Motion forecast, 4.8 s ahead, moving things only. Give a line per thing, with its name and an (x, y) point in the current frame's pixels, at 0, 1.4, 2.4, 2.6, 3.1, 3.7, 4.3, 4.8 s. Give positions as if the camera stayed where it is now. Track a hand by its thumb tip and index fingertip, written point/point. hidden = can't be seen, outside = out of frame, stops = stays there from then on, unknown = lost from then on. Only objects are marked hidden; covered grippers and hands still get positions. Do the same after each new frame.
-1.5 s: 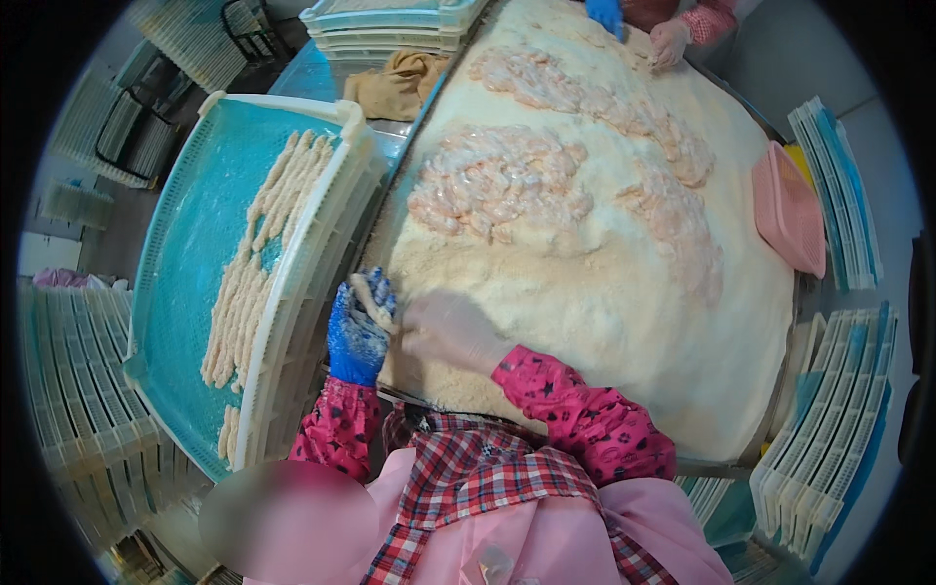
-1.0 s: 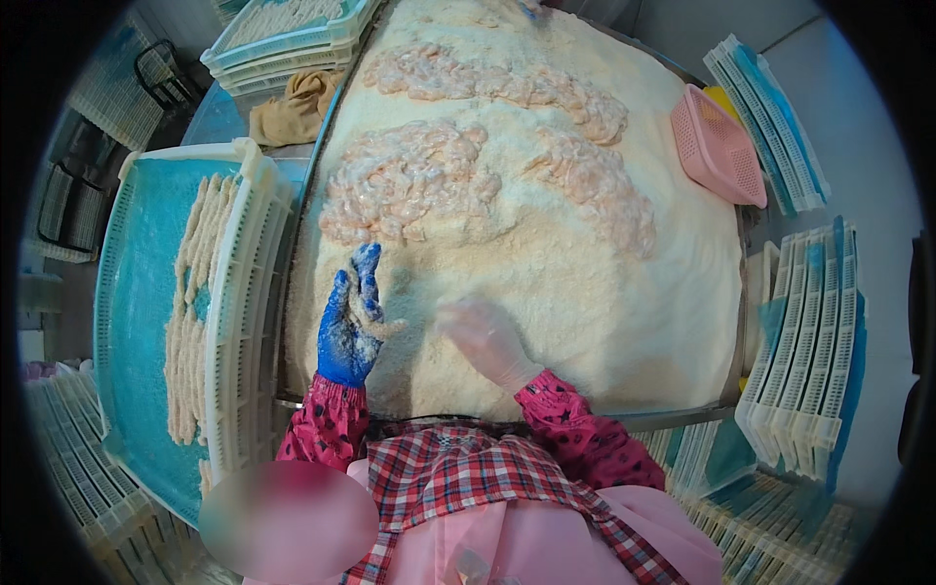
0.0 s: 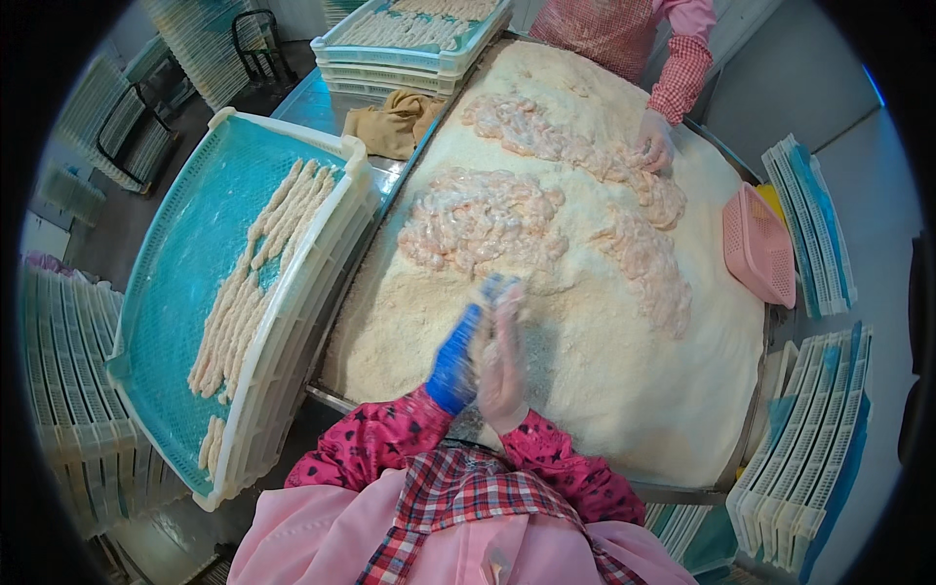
breaded chicken strip: (481, 339) hidden (189, 449) (197, 437) stops
breaded chicken strip: hidden hidden hidden hidden (450, 348) (443, 352) (436, 344) (472, 358)
left hand: (479, 328)/(488, 287) (505, 365)/(511, 310) (170, 416)/(186, 405) (179, 415)/(194, 402) (414, 366)/(405, 339) (431, 365)/(433, 344) (425, 326)/(436, 312) (450, 337)/(471, 321)
right hand: (471, 353)/(472, 309) (513, 392)/(544, 317) (436, 246)/(431, 236) (452, 236)/(450, 227) (528, 336)/(527, 317) (499, 328)/(503, 311) (529, 350)/(529, 328) (499, 352)/(492, 332)

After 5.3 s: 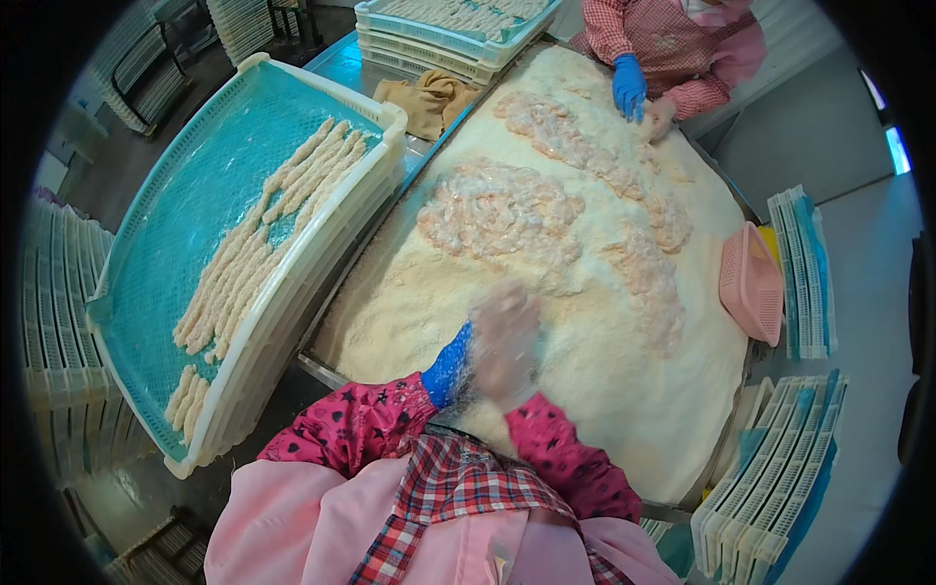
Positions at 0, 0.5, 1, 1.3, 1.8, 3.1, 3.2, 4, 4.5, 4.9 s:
breaded chicken strip: (475, 347) (481, 346) (409, 334) (362, 325) (284, 308) (168, 392) stops
breaded chicken strip: hidden hidden hidden hidden hidden hidden (509, 348) (497, 331) (458, 303) (405, 265)
left hand: (482, 328)/(493, 302) (467, 318)/(492, 301) (497, 336)/(501, 315) (479, 343)/(481, 323) (252, 281)/(287, 264) (512, 364)/(519, 330) (480, 355)/(489, 323) (458, 336)/(469, 321) (476, 328)/(492, 316) (375, 241)/(408, 218)
right hand: (467, 347)/(471, 299) (499, 362)/(503, 298) (511, 337)/(522, 300) (472, 357)/(466, 310) (493, 191)/(490, 185) (549, 328)/(570, 309) (544, 348)/(561, 318) (566, 345)/(568, 331) (494, 340)/(500, 299) (554, 223)/(557, 215)

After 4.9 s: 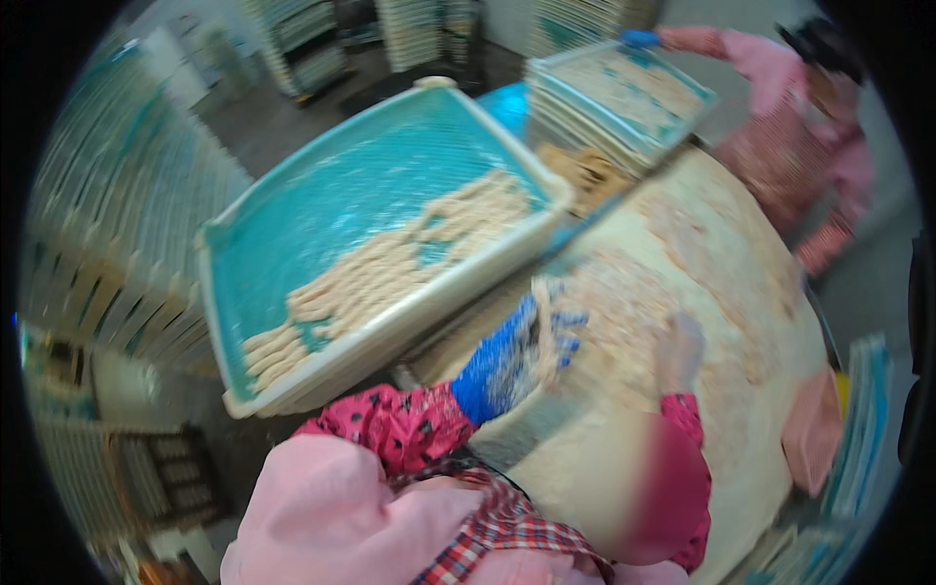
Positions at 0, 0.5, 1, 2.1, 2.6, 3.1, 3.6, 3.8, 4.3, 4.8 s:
breaded chicken strip: (544, 328) (396, 215) hidden (421, 207) stops
breaded chicken strip: hidden hidden hidden (677, 394) (616, 409) (601, 398) (586, 386) (554, 382) (560, 395) (579, 429)
left hand: (528, 298)/(559, 288) (360, 203)/(373, 203) (299, 256)/(310, 245) (562, 387)/(571, 365) (585, 429)/(610, 402) (583, 399)/(601, 386) (573, 394)/(583, 373) (562, 372)/(572, 367) (557, 364)/(584, 372) (563, 380)/(601, 370)
right hand: (671, 330)/(676, 323) (675, 333)/(682, 320) (664, 371)/(667, 358) (672, 415)/(681, 405) (614, 440)/(635, 420) (645, 443)/(653, 432) (622, 425)/(637, 411) (623, 431)/(639, 417) (619, 430)/(631, 418) (582, 413)/(592, 385)

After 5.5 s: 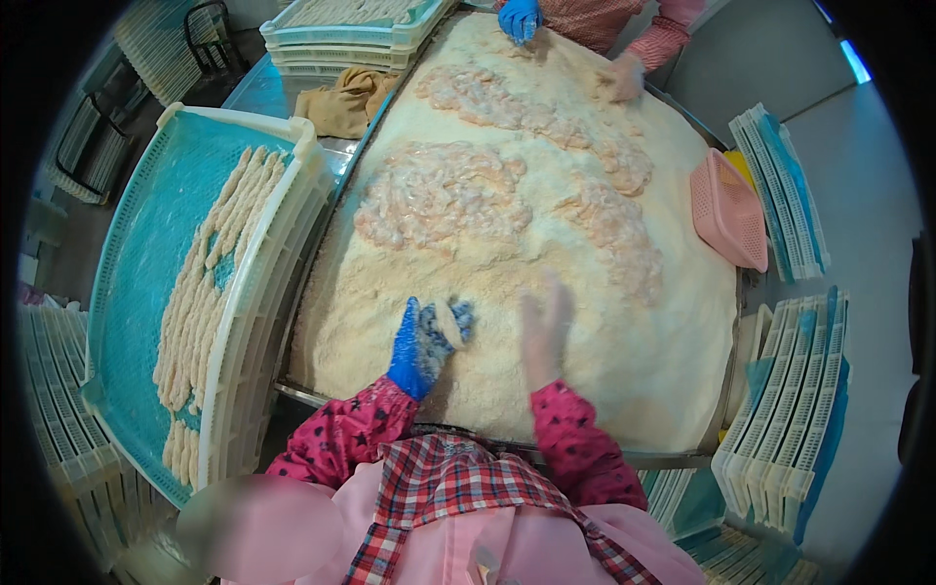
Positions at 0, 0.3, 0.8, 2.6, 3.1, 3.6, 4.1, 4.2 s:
breaded chicken strip: (449, 323) (473, 325) (463, 345) hidden hidden (322, 348) (148, 431) (161, 437)
left hand: (421, 295)/(456, 293) (456, 311)/(459, 292) (460, 354)/(476, 334) (487, 325)/(490, 282) (480, 376)/(477, 288) (304, 318)/(330, 291) (138, 405)/(155, 390) (142, 391)/(156, 377)
right hand: (523, 302)/(539, 282) (551, 328)/(551, 314) (544, 331)/(541, 316) (499, 357)/(525, 288) (482, 396)/(499, 296) (505, 172)/(511, 155) (550, 163)/(545, 155) (568, 161)/(566, 152)

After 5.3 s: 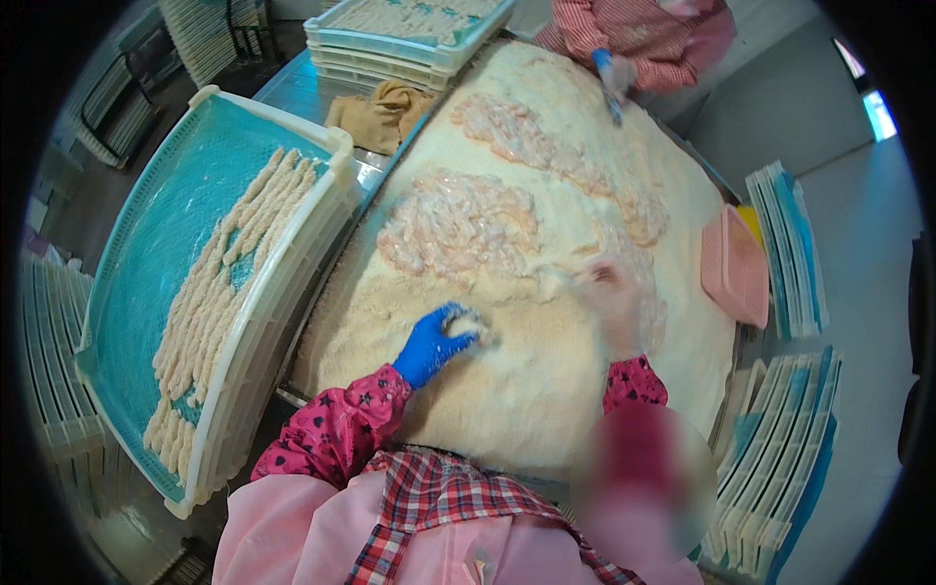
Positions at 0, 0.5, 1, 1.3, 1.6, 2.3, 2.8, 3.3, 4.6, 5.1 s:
breaded chicken strip: (581, 278) (538, 328) (531, 376) (523, 368) (510, 353) (494, 355) (479, 356) (122, 396) (147, 409) (147, 409)
breaded chicken strip: hidden hidden hidden hidden hidden hidden hidden hidden (509, 333) (438, 356)
left hand: (474, 336)/(471, 316) (445, 313)/(441, 292) (504, 397)/(522, 372) (495, 374)/(504, 352) (481, 363)/(487, 340) (491, 349)/(497, 348) (474, 347)/(487, 327) (108, 405)/(111, 385) (440, 322)/(446, 311) (425, 336)/(444, 336)
right hand: (579, 289)/(583, 275) (548, 345)/(556, 326) (533, 391)/(538, 371) (545, 383)/(554, 365) (554, 373)/(563, 351) (515, 350)/(520, 316) (492, 374)/(490, 315) (514, 345)/(515, 318) (552, 372)/(550, 357) (522, 338)/(524, 322)

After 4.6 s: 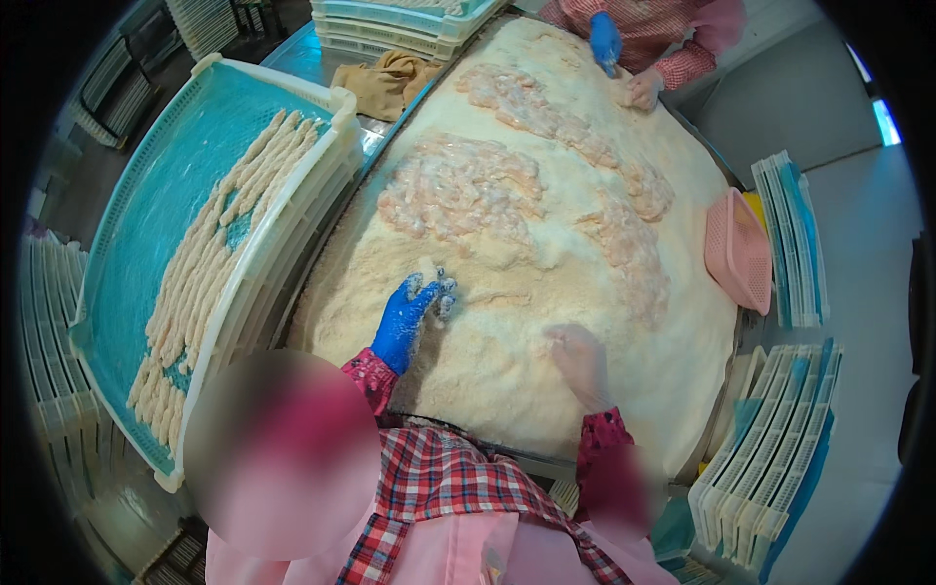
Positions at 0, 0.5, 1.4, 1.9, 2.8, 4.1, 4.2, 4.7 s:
breaded chicken strip: (507, 300) (435, 322) (457, 329) (463, 324) (476, 312) hidden hidden hidden
breaded chicken strip: hidden hidden hidden hidden hidden (416, 276) (416, 276) (451, 309)
left hand: (437, 286)/(443, 275) (422, 300)/(441, 301) (428, 308)/(464, 302) (447, 329)/(457, 291) (433, 295)/(460, 281) (363, 276)/(358, 250) (375, 287)/(368, 267) (424, 327)/(439, 306)
right hand: (552, 341)/(549, 325) (521, 305)/(523, 290) (508, 325)/(510, 300) (485, 307)/(499, 261) (446, 331)/(462, 270) (487, 327)/(482, 305) (486, 337)/(478, 318) (480, 357)/(484, 315)

